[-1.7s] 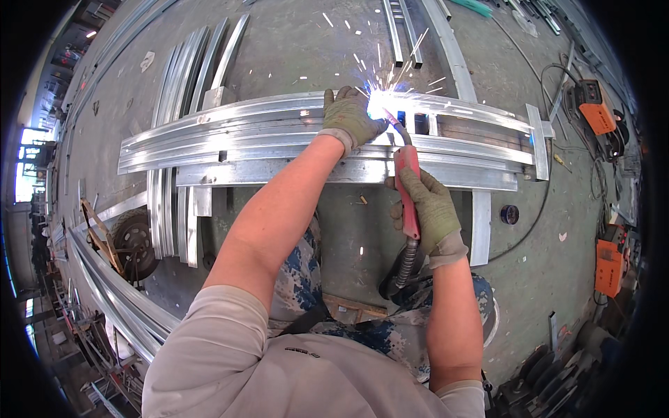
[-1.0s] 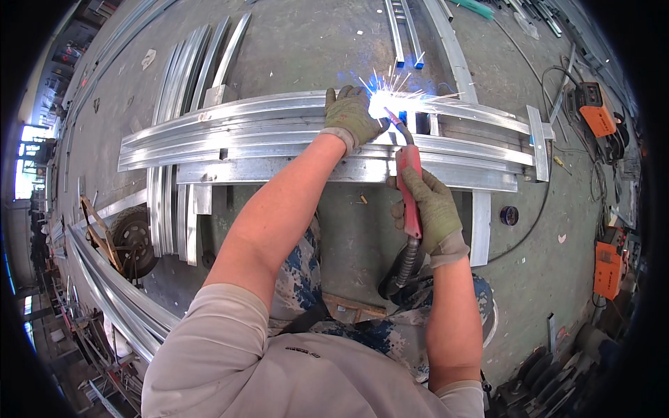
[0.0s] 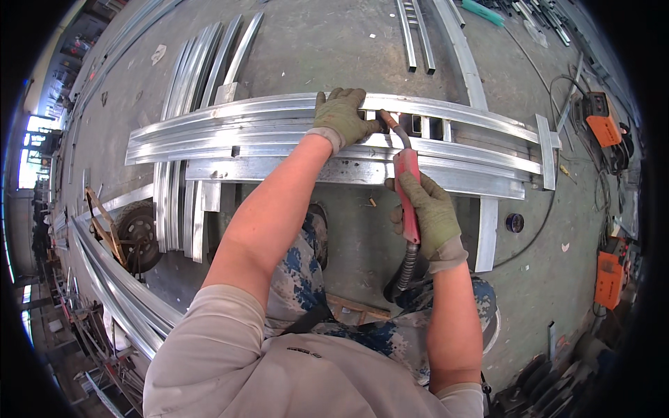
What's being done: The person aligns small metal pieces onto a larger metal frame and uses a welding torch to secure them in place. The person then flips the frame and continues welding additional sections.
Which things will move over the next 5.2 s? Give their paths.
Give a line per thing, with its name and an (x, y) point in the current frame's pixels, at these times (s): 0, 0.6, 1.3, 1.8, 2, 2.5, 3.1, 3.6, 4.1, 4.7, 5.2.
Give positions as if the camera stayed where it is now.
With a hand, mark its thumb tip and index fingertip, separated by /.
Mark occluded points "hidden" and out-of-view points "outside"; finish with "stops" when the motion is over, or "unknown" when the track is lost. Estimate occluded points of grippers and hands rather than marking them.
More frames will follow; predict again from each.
left hand: (382, 127)/(361, 95) (375, 126)/(358, 91) (322, 93)/(314, 92) stops

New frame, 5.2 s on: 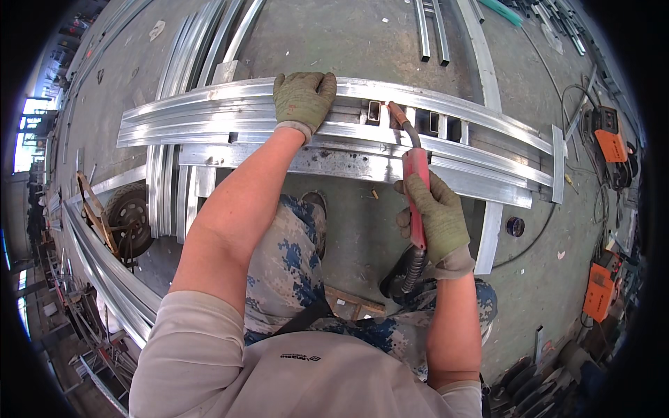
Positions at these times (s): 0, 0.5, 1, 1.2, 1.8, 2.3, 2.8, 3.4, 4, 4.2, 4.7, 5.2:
red-handled welding torch: (416, 168) (433, 170) (435, 175) (432, 175) (433, 173) (436, 173) (433, 173) (435, 173) (437, 173) (435, 173) (452, 173) (461, 183)
right hand: (413, 175)/(404, 180) (430, 176)/(420, 176) (436, 183)/(422, 185) (433, 180)/(421, 183) (435, 180)/(424, 179) (436, 178)/(425, 179) (433, 179)/(423, 179) (434, 179)/(423, 180) (434, 180)/(426, 180) (434, 180)/(422, 185) (451, 180)/(439, 178) (464, 188)/(448, 188)

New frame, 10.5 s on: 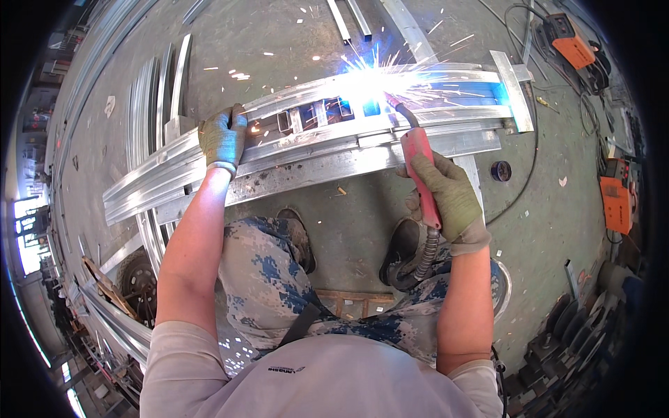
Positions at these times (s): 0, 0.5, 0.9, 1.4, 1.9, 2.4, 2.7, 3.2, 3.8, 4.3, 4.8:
red-handled welding torch: (418, 150) (419, 151) (418, 150) (420, 150) (420, 150) (421, 150) (416, 150) (429, 147) (454, 129) (447, 126) (439, 67)
right hand: (419, 154)/(409, 159) (419, 154)/(410, 159) (418, 154)/(409, 158) (420, 153)/(411, 157) (421, 153)/(412, 157) (421, 153)/(412, 157) (415, 155)/(408, 159) (430, 151)/(421, 153) (450, 136)/(443, 129) (439, 133)/(435, 125) (424, 69)/(425, 69)

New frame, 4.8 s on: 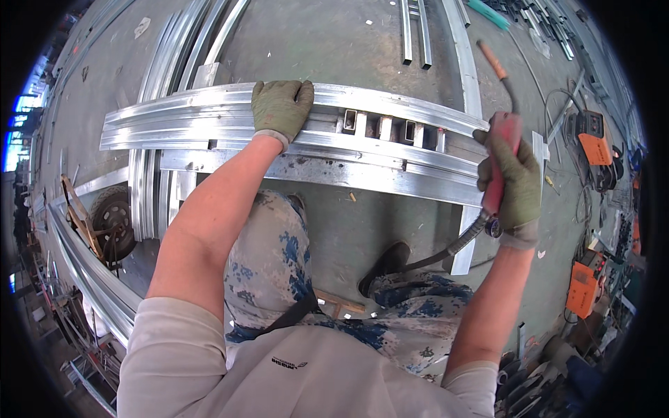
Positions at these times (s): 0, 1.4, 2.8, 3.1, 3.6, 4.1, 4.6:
red-handled welding torch: (504, 138) (446, 123) stops
left hand: (310, 85)/(301, 88) (321, 98)/(311, 100) (317, 101)/(308, 100) stops
right hand: (496, 136)/(490, 132) (455, 148)/(450, 135) (458, 151)/(454, 137) stops

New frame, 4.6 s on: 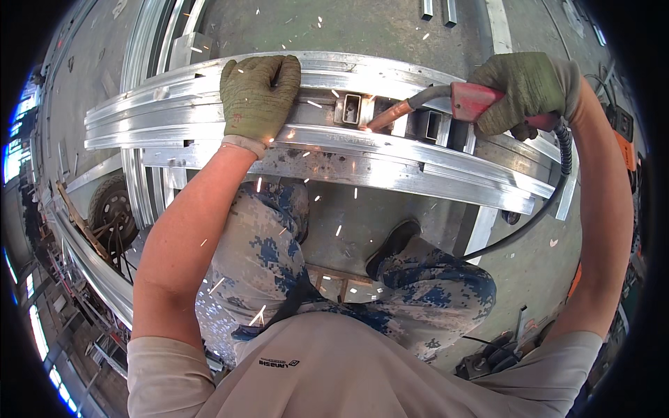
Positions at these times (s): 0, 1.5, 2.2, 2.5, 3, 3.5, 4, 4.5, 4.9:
red-handled welding torch: (473, 102) (493, 110) (496, 113) (492, 112) (499, 117) stops
right hand: (488, 136)/(482, 113) (507, 148)/(498, 116) (510, 150)/(500, 121) (507, 142)/(495, 112) (512, 149)/(502, 117) (511, 151)/(505, 124) (512, 149)/(502, 117) stops

